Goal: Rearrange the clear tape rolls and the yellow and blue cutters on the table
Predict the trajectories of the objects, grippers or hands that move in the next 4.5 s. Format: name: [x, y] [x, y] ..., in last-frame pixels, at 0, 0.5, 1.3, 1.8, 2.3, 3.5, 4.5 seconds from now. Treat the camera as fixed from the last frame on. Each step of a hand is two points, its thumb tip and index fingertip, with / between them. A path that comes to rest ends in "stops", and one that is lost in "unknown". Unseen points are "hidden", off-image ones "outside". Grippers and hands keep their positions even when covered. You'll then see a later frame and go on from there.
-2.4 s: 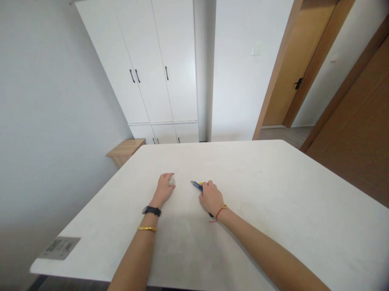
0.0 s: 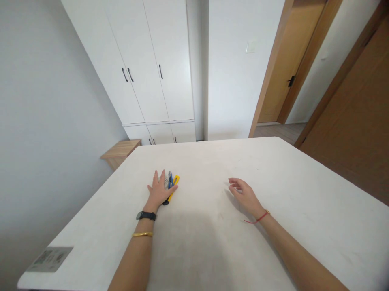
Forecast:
clear tape roll: hidden [167, 175] hidden hidden [159, 184] stops
left hand: [174, 184]/[164, 171] [165, 180]/[165, 170] [177, 180]/[170, 173] [178, 181]/[175, 173] [201, 193]/[200, 196] [193, 187]/[195, 191] [184, 183]/[184, 184]
right hand: [230, 186]/[228, 181] [230, 186]/[228, 181] [228, 189]/[226, 185] [229, 187]/[227, 185] [224, 189]/[226, 196] stops

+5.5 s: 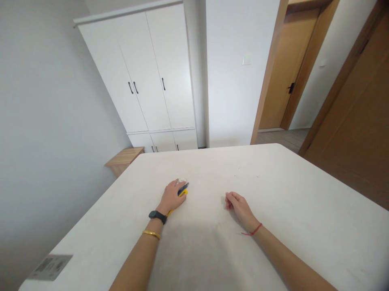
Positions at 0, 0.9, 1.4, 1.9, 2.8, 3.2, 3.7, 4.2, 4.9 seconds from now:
yellow cutter: [179, 199] [193, 215] [188, 212] stops
blue cutter: [183, 189] [205, 211] stops
clear tape roll: [183, 181] [219, 203] [220, 201] [224, 196] [209, 198] [225, 190] [224, 193] stops
clear tape roll: [161, 184] [161, 184] [161, 184] [161, 184] [208, 201] [223, 194] stops
left hand: [184, 195]/[185, 183] [203, 219]/[195, 194] [210, 208]/[206, 196] [207, 204]/[203, 190] [181, 186]/[183, 186] [178, 186]/[179, 186] stops
right hand: [225, 192]/[227, 203] [223, 208]/[217, 198] [224, 207]/[220, 194] [225, 203]/[225, 190] [206, 208]/[207, 194] [226, 198]/[222, 188] [226, 199]/[221, 190] [227, 201]/[221, 190] [204, 205]/[196, 194]

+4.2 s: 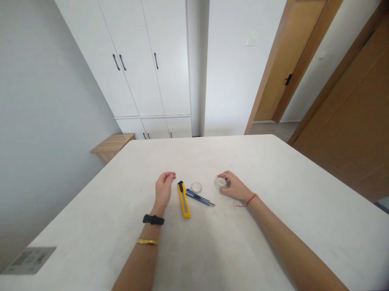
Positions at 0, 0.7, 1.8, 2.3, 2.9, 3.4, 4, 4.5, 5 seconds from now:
yellow cutter: [184, 200] [184, 200] [184, 200] [184, 200] [184, 200] [184, 200] [181, 202] [183, 190] [181, 205]
blue cutter: [200, 197] [200, 197] [200, 197] [200, 197] [200, 197] [196, 197] [206, 215] [211, 213] [209, 212]
clear tape roll: [196, 188] [197, 187] [222, 179] stops
left hand: [173, 174]/[173, 174] [172, 173]/[173, 173] [172, 174]/[173, 173] [172, 174]/[173, 174] [173, 174]/[174, 174] [174, 174]/[176, 175] [176, 196]/[190, 193] [208, 211]/[204, 204] [213, 213]/[209, 213]
right hand: [222, 189]/[217, 178] [199, 193]/[191, 182] [224, 184]/[221, 174] [223, 186]/[219, 175] [222, 189]/[219, 176] [195, 202]/[197, 193] [209, 211]/[203, 212] [214, 196]/[206, 193] [183, 192]/[182, 195]

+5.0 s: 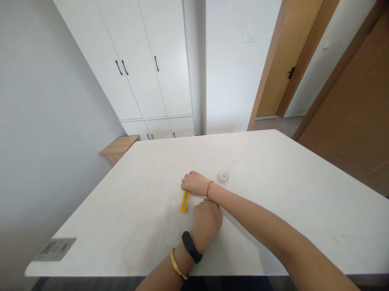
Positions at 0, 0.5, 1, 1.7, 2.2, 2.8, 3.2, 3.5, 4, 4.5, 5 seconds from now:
yellow cutter: [185, 199] [237, 193] [230, 198] [234, 206] [235, 206] [235, 206] [235, 206] [235, 206] [235, 206] [233, 199] [251, 171]
blue cutter: [212, 205] [211, 203] [217, 203] [227, 207] [228, 206] [227, 205] [227, 205] [227, 205] [227, 205] [227, 201] [246, 171]
clear tape roll: [223, 177] [223, 177] [223, 177] [223, 177] [223, 177] [223, 177] [226, 171] [235, 161] [243, 154] stops
clear tape roll: [222, 179] [222, 179] [222, 179] [222, 179] [222, 179] [222, 180] [225, 173] [234, 163] [242, 156] stops
clear tape roll: [224, 175] [224, 175] [224, 175] [224, 175] [224, 175] [224, 175] [227, 169] [235, 160] [244, 153] stops
left hand: [216, 205]/[212, 206] [215, 221]/[213, 197] [221, 221]/[222, 199] [236, 227]/[234, 201] [233, 221]/[229, 193] [184, 174]/[185, 176] stops
right hand: [187, 188]/[187, 190] [241, 201]/[237, 189] [234, 206]/[231, 200] [241, 233]/[233, 205] [240, 205]/[238, 186] [223, 183]/[224, 171] [227, 176]/[227, 168] [235, 165]/[236, 159] [241, 157]/[249, 149] [229, 222]/[221, 208] [247, 184]/[241, 178]

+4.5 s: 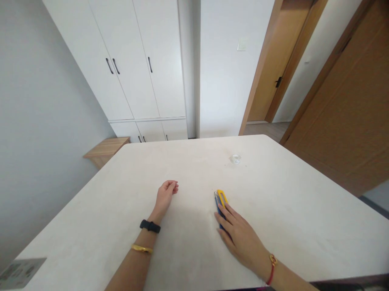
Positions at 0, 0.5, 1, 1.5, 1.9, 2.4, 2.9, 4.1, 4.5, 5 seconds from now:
yellow cutter: [226, 206] [242, 176] [244, 172] [248, 177] stops
blue cutter: [219, 208] [238, 177] [240, 174] [242, 176] stops
right hand: [221, 230]/[213, 215] [239, 190]/[233, 183] [241, 184]/[236, 179] [232, 178]/[230, 179] [212, 177]/[214, 184] [215, 178]/[218, 184] stops

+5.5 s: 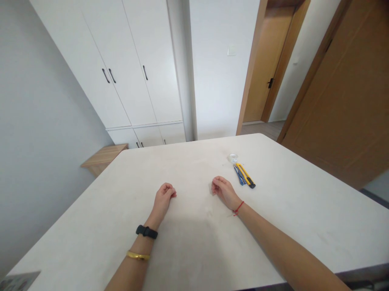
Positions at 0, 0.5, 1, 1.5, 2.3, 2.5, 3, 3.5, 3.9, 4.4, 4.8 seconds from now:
right hand: [212, 179]/[215, 183] [215, 177]/[217, 183] [216, 176]/[216, 182] [216, 177]/[216, 183] [211, 184]/[213, 181] [211, 186]/[211, 183] [210, 186]/[210, 184] [234, 155]/[238, 150] [227, 163]/[236, 150] [228, 162]/[235, 152] [228, 162]/[232, 155]

